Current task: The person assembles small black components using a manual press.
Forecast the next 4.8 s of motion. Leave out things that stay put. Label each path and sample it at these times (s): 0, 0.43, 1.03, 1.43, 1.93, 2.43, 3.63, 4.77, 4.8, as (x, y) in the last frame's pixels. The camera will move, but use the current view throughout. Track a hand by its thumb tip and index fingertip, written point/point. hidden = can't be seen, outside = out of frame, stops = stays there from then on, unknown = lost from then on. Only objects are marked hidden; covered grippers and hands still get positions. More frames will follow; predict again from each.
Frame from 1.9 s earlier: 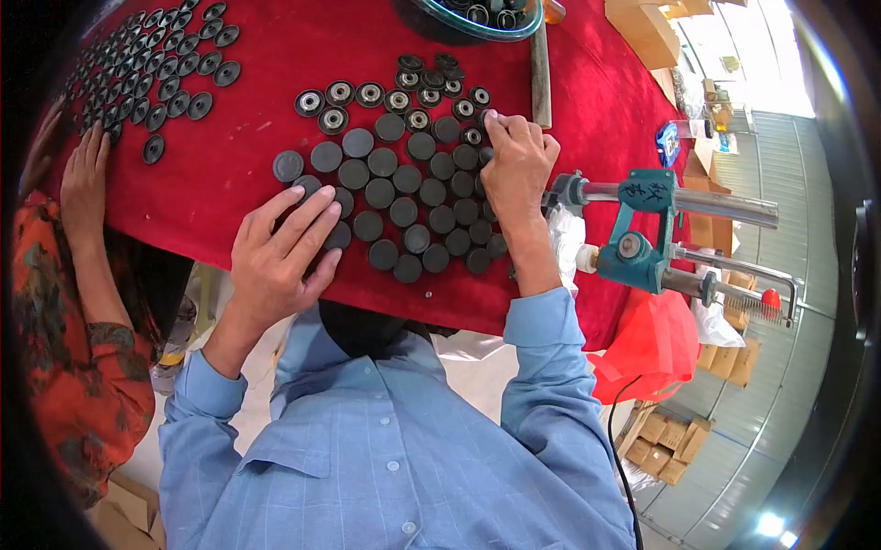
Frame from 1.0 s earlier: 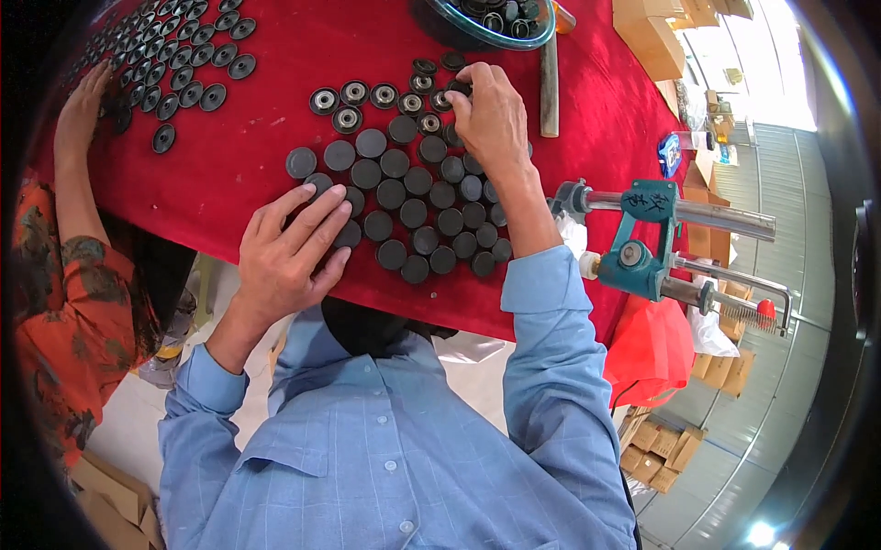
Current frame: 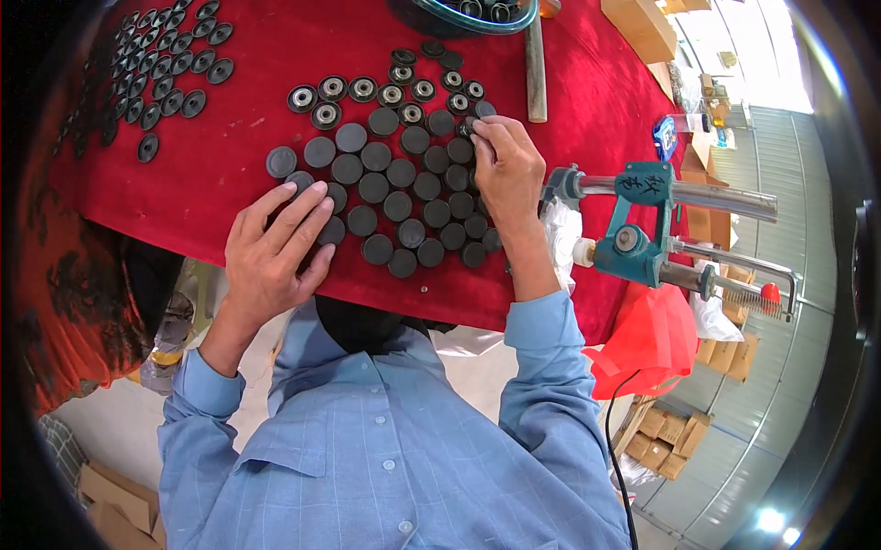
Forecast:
black round cap: (450, 60) (450, 60) (450, 60) (452, 61) (487, 65) (477, 90) hidden (479, 84) (479, 84)
black round cap: (403, 56) (403, 56) (403, 56) (403, 56) (403, 56) (403, 56) (409, 57) (464, 104) (463, 103)
right hand: (475, 136)/(479, 126) (477, 138)/(476, 127) (486, 149)/(479, 126) (456, 67)/(469, 51) (487, 68)/(492, 53) (484, 87)/(481, 78) (419, 64)/(400, 43) (473, 110)/(475, 104) (474, 110)/(475, 104)

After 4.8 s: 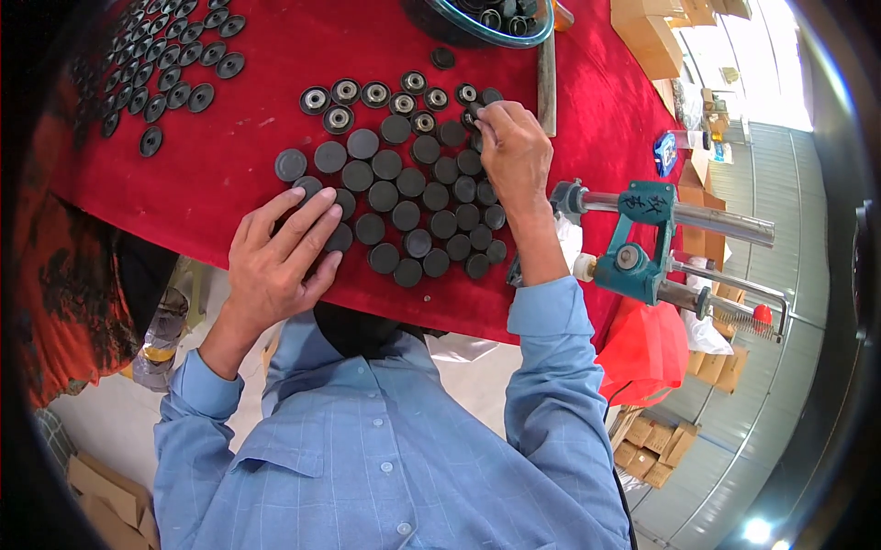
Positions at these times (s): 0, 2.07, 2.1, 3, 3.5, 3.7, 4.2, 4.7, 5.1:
black round cap: (442, 58) (466, 91) (465, 91) (467, 91) (470, 90) (470, 90) (470, 90) hidden hidden
handful of black caps: hidden hidden hidden hidden hidden outside outside (366, 41) (364, 40)
right hand: (483, 121)/(485, 115) (478, 95)/(480, 86) (476, 96)/(478, 86) (479, 110)/(466, 92) outside outside outside (385, 41)/(375, 19) (411, 64)/(402, 40)

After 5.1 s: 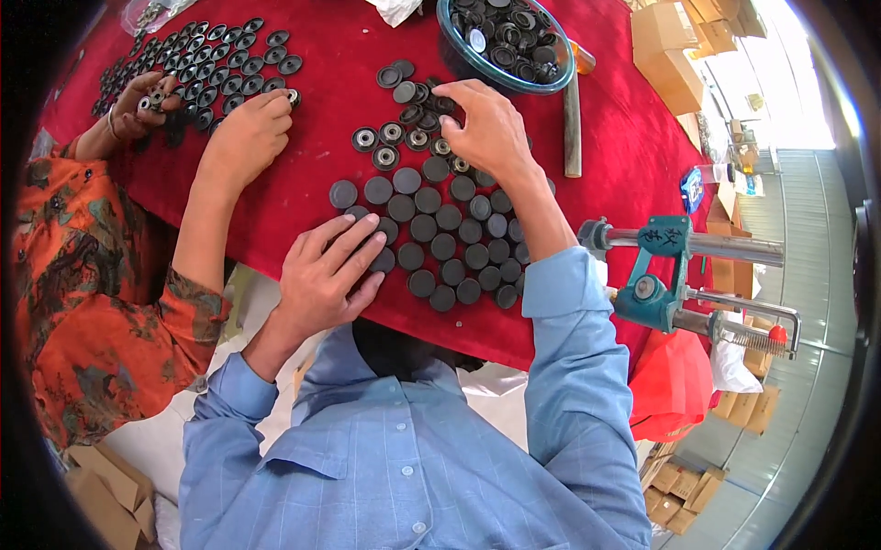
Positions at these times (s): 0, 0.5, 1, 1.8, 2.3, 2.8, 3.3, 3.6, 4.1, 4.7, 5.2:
black round cap: (443, 103) (486, 113) (476, 139) (474, 142) (475, 142) (476, 142) hidden hidden hidden hidden hidden
black round cap: hidden (428, 122) (428, 122) (428, 122) (433, 120) (482, 119) (455, 127) (455, 125) (457, 126) hidden hidden
black round cap: hidden hidden hidden hidden hidden (413, 116) (413, 116) (413, 116) (413, 116) (413, 116) (436, 112)
right hand: (450, 110)/(442, 88) (480, 119)/(483, 105) (479, 136)/(483, 129) (487, 166)/(476, 151) (424, 130)/(432, 108) (480, 125)/(481, 106) (459, 134)/(458, 119) (460, 132)/(459, 120) (463, 140)/(458, 126) (456, 124)/(453, 111) (439, 115)/(443, 97)

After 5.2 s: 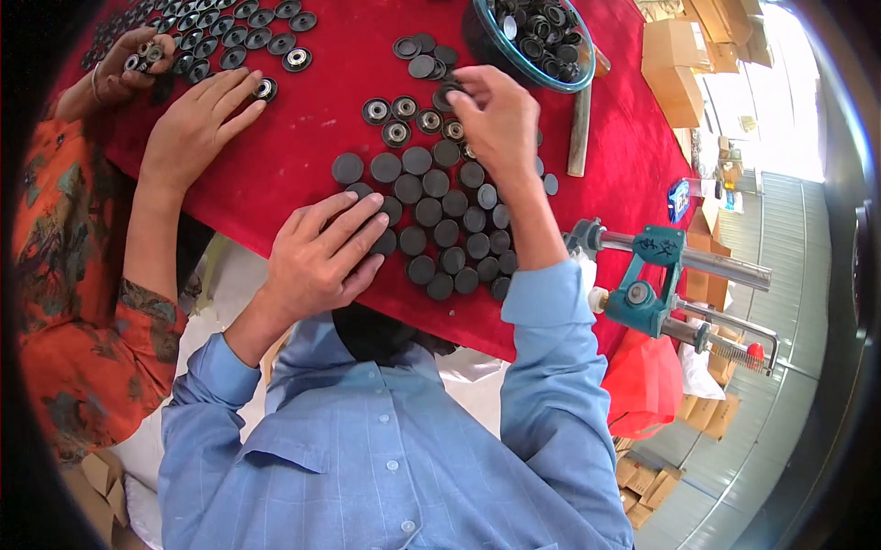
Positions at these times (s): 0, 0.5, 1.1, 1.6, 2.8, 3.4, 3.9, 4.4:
black round cap: (452, 92) (470, 145) (473, 145) hidden hidden hidden hidden hidden
black round cap: hidden (442, 98) (442, 98) (442, 98) (455, 122) (453, 128) hidden hidden
right hand: (453, 95)/(459, 77) (477, 151)/(476, 142) (483, 181)/(471, 153) (468, 123)/(461, 107) (457, 138)/(458, 122) (466, 157)/(457, 129) (450, 106)/(449, 81) (434, 90)/(434, 72)

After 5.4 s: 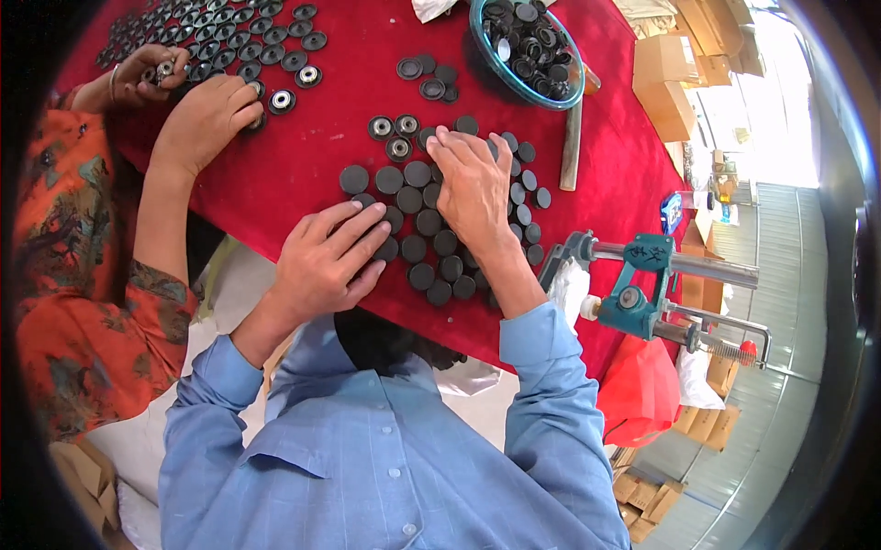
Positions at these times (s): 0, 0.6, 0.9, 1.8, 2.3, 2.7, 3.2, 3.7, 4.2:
black round cap: (432, 89) (432, 96) (422, 110) (415, 127) stops
black round cap: hidden hidden hidden (452, 95) (451, 94) (442, 103) (408, 147) (403, 154) (402, 156)
right hand: (451, 163)/(436, 140) (428, 103)/(439, 83) (422, 114)/(423, 102) (426, 155)/(419, 133) (460, 98)/(470, 92) (438, 110)/(452, 96) (412, 153)/(416, 145) (418, 172)/(409, 152) (424, 182)/(408, 160)

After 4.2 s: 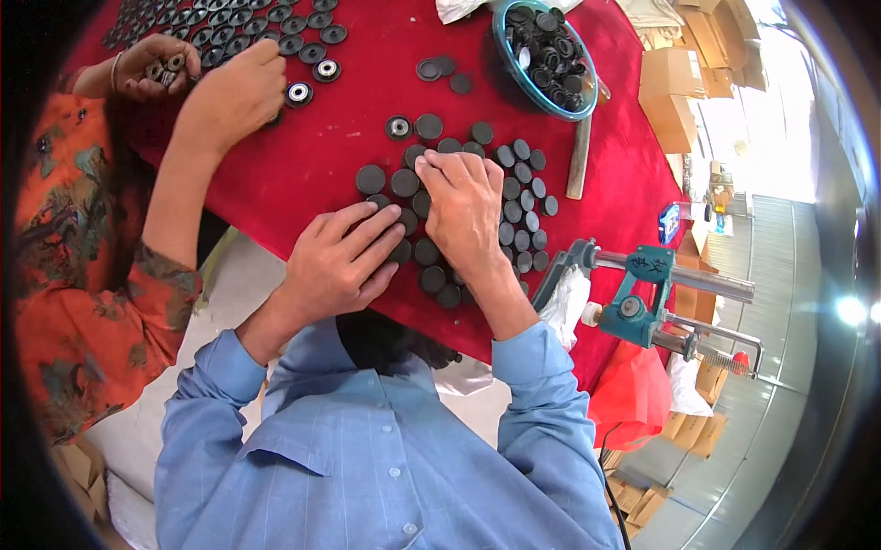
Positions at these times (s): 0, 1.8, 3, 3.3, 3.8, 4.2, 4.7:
black round cap: (416, 157) (451, 145) (451, 145) (451, 145) hidden hidden hidden
cluster of black capped discs: (458, 231) (458, 231) (458, 231) (461, 199) (473, 198) (465, 190) (446, 180)
left hand: (386, 262)/(399, 232) (386, 262)/(402, 230) (385, 255)/(388, 177) (398, 244)/(389, 151) (406, 229)/(400, 149) (431, 220)/(443, 151) (543, 256)/(541, 208)
right hand: (438, 184)/(423, 161) (431, 87)/(441, 58) (456, 303)/(516, 273) (423, 254)/(482, 218) (441, 259)/(506, 227) (483, 212)/(529, 191) (490, 218)/(505, 191)

